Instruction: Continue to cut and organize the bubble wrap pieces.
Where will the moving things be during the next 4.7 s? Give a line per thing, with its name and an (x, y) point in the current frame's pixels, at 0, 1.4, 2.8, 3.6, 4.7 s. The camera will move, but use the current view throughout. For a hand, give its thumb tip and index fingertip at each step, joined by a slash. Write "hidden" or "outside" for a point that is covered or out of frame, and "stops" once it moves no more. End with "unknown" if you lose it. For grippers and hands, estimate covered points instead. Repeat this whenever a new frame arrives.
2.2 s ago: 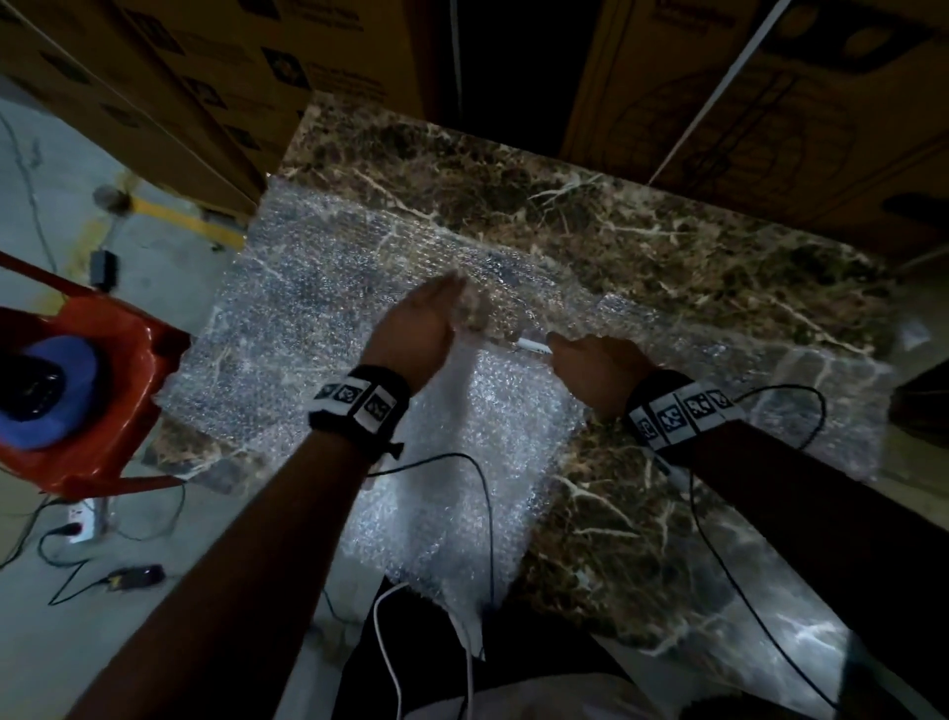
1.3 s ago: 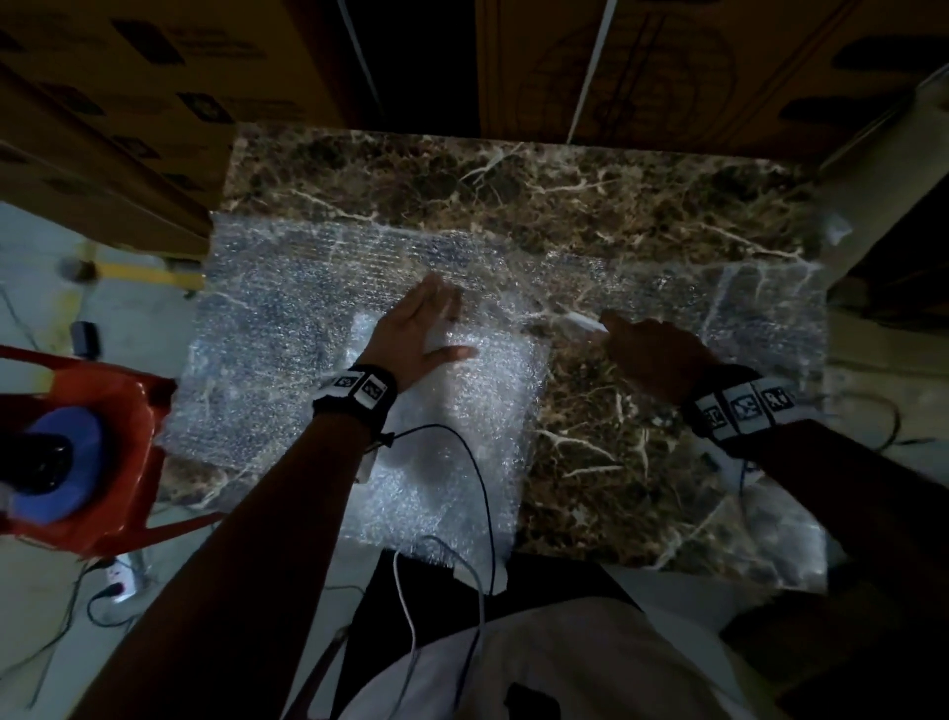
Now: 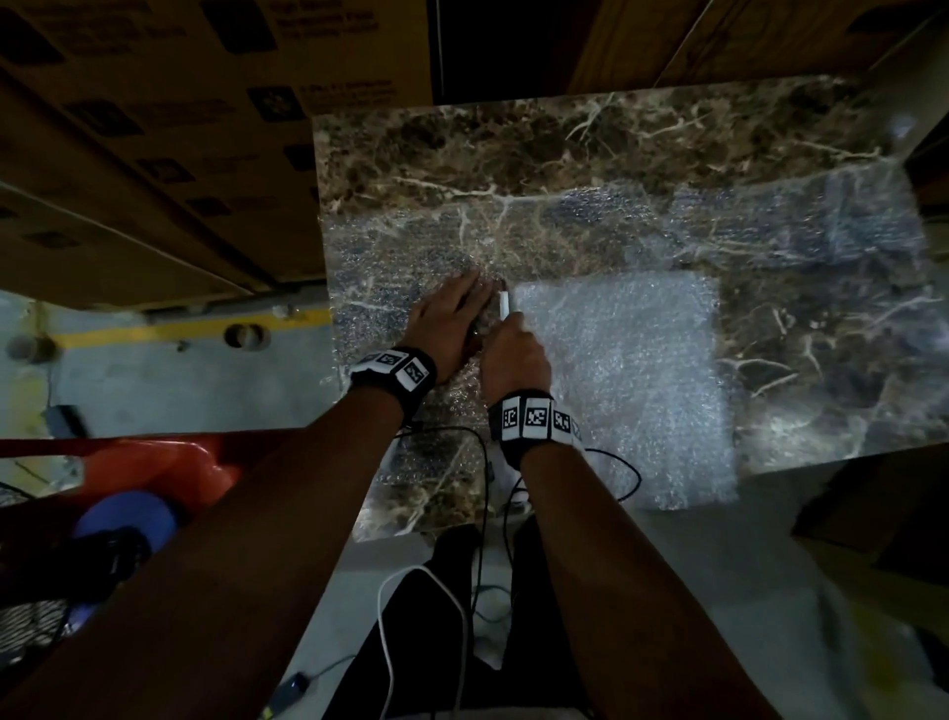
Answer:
white utility knife: (504, 304) (549, 478) (644, 426) (698, 412) (841, 426)
stack of bubble wrap squares: (626, 386) (626, 386) (664, 418) (719, 413) (704, 419)
long bubble wrap strip: (682, 226) (682, 226) (660, 215) (673, 223) (678, 230)
left hand: (483, 338)/(485, 282) (511, 418)/(508, 363) (505, 286)/(545, 254) (516, 342)/(509, 290) (676, 414)/(611, 405)
right hand: (503, 326)/(514, 324) (546, 513)/(560, 507) (624, 460)/(649, 408) (686, 448)/(702, 405) (764, 454)/(814, 450)

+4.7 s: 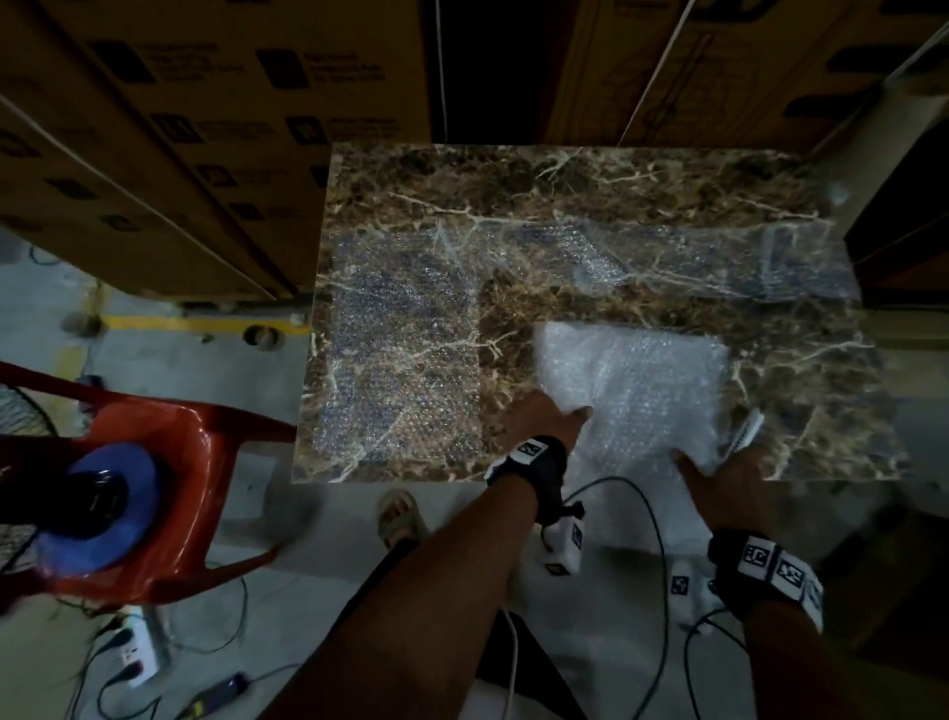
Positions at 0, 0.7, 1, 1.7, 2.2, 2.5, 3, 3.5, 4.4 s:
white utility knife: (746, 434) (542, 380) (509, 373) (461, 304) (366, 282) (353, 286) (401, 284) (445, 282) (556, 252)
stack of bubble wrap squares: (630, 423) (425, 383) (393, 373) (394, 369) (394, 373) (392, 378) (401, 369) (425, 370) (431, 380)
long bubble wrap strip: (630, 260) (630, 260) (630, 260) (630, 260) (630, 260) (630, 260) (630, 260) (630, 260) (663, 253)
left hand: (594, 405)/(545, 399) (363, 355)/(345, 343) (343, 355)/(320, 344) (372, 337)/(355, 284) (340, 306)/(330, 271) (343, 315)/(334, 268) (346, 312)/(333, 265) (443, 322)/(407, 258) (386, 257)/(348, 220)
right hand: (674, 453)/(726, 459) (494, 407)/(523, 404) (452, 392)/(498, 393) (453, 331)/(466, 309) (380, 283)/(383, 274) (372, 288)/(372, 276) (422, 281)/(419, 278) (458, 279)/(459, 274) (563, 280)/(572, 261)

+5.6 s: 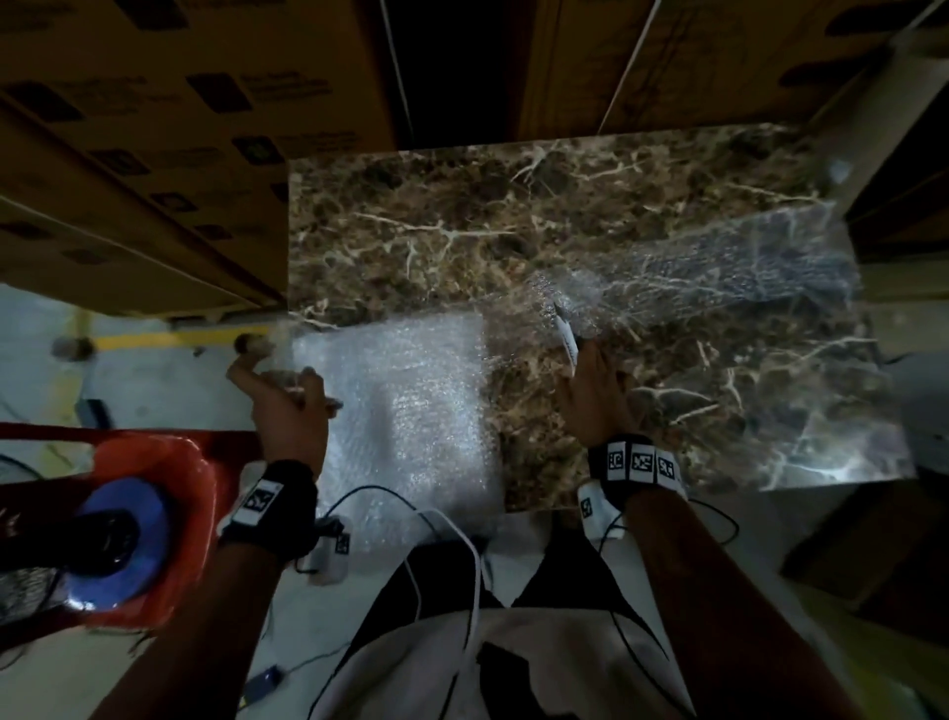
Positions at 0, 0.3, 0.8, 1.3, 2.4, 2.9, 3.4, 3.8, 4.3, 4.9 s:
white utility knife: (566, 337) (592, 327) (644, 295) (573, 293) (592, 358) (625, 338) (658, 326) (658, 375) (716, 385) (686, 416)
long bubble wrap strip: (667, 279) (693, 277) (722, 271) (722, 271) (718, 271) (724, 270) (731, 273) (751, 308) (738, 332) (698, 336)
short bubble wrap piece: hidden hidden hidden hidden hidden hidden (530, 317) (526, 337) stops
left hand: (304, 372)/(266, 354) (342, 406)/(279, 378) (557, 326)/(538, 303) (549, 279)/(551, 242) (606, 270)/(584, 239) (568, 274)/(581, 243) (560, 346)/(547, 306) (590, 350)/(562, 363) (582, 402)/(575, 381) (513, 452)/(517, 409)
right hand: (560, 376)/(573, 351) (583, 353)/(596, 344) (636, 315)/(646, 306) (577, 314)/(583, 311) (605, 398)/(616, 385) (628, 368)/(638, 363) (659, 354)/(669, 330) (664, 415)/(667, 387) (714, 402)/(701, 397) (688, 411)/(664, 413)

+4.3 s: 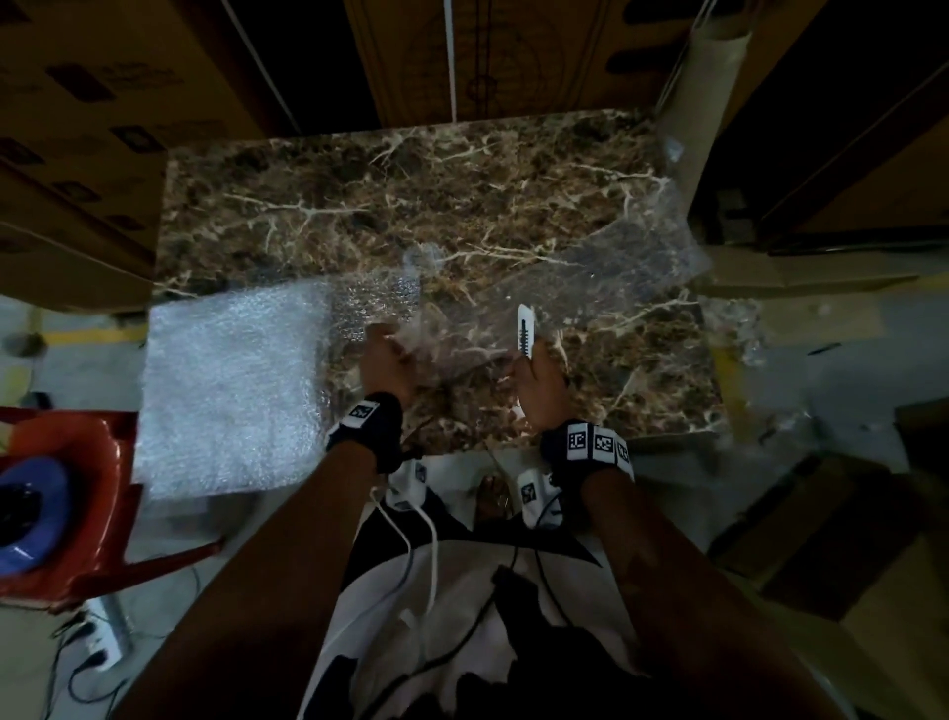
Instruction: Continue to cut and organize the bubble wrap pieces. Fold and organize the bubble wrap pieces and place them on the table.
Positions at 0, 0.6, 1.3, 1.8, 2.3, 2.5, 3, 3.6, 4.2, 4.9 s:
white utility knife: (525, 338) (494, 367) (446, 354) (433, 326) (474, 247) (477, 235) (484, 219) stops
long bubble wrap strip: (571, 297) (539, 302) (574, 278) (574, 278) (574, 278) (549, 294) (518, 329) (527, 325) (436, 349) (431, 364)
left hand: (405, 357)/(401, 338) (334, 402)/(340, 362) (451, 301)/(458, 307) (439, 268)/(449, 287) (458, 266)/(463, 264) (453, 310)/(454, 296) (438, 335)/(436, 319) (466, 366)/(467, 338) (381, 346)/(369, 387) (369, 393)/(367, 352)
right hand: (517, 353)/(515, 351) (489, 360)/(476, 365) (433, 365)/(438, 321) (414, 350)/(422, 305) (480, 265)/(479, 259) (486, 237)/(491, 241) (526, 230)/(549, 210) (605, 281)/(614, 279) (385, 414)/(388, 365) (473, 367)/(465, 345)

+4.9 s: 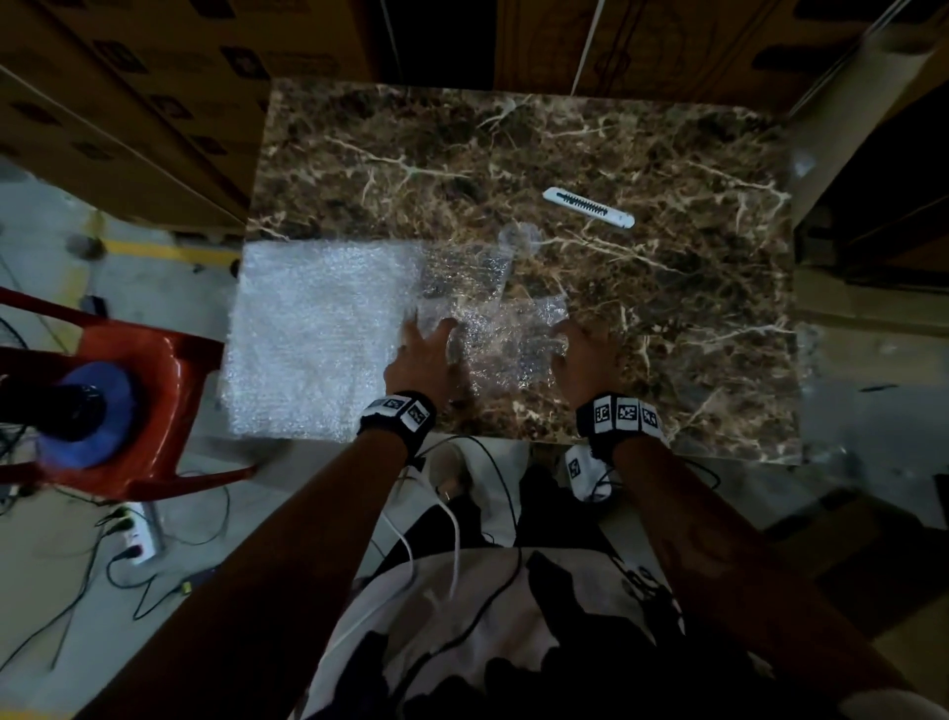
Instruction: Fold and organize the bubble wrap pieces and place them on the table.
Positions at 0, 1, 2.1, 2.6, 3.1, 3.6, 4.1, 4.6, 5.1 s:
long bubble wrap strip: (501, 344) (508, 338) (534, 329) (540, 303) (592, 315) (597, 306) (613, 305) (600, 313) (600, 313)
left hand: (450, 367)/(455, 327) (445, 371)/(421, 349) (499, 332)/(472, 278) (529, 281)/(505, 304) (554, 299)/(531, 259) (575, 328)/(585, 292) (506, 314)/(496, 273) (415, 325)/(370, 274) (408, 323)/(363, 275)
right hand: (555, 359)/(551, 336) (571, 341)/(575, 337) (573, 315)/(577, 299) (562, 306)/(568, 276) (622, 298)/(626, 311) (594, 330)/(610, 287) (556, 311)/(561, 271) (481, 281)/(524, 258) (470, 314)/(473, 276)

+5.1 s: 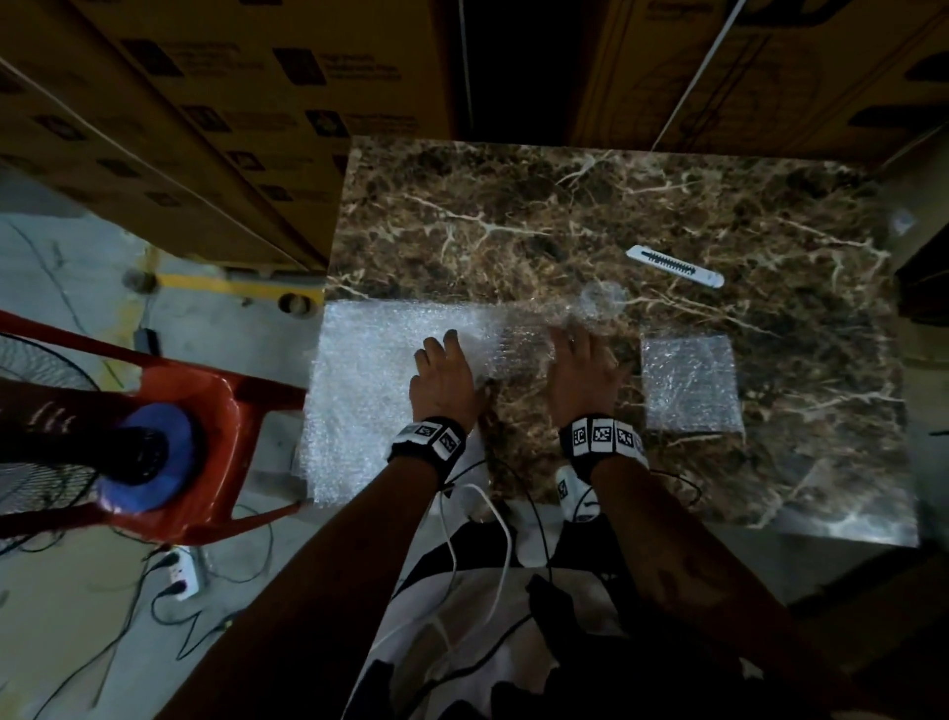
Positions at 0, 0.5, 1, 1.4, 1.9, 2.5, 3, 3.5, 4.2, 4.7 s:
stack of bubble wrap squares: (394, 401) (457, 393) (449, 396) (452, 394) (454, 402) stops
short bubble wrap piece: (531, 336) (580, 323) (577, 344) (615, 362) (622, 422) (670, 349) (681, 401) (678, 414) (714, 424) (757, 339)
left hand: (493, 387)/(447, 338) (543, 369)/(529, 321) (548, 384)/(501, 326) (556, 377)/(489, 321) (550, 352)/(575, 329) (619, 394)/(613, 363) (650, 416)/(640, 373) (646, 385)/(629, 331) (682, 369)/(673, 352) (732, 327)/(724, 317)
right hand: (554, 377)/(558, 338) (580, 360)/(601, 304) (587, 312)/(583, 317) (626, 331)/(627, 320) (655, 384)/(624, 366) (713, 377)/(729, 296) (716, 353)/(720, 330) (685, 409)/(715, 358) (748, 367)/(737, 354) (748, 350)/(729, 332)

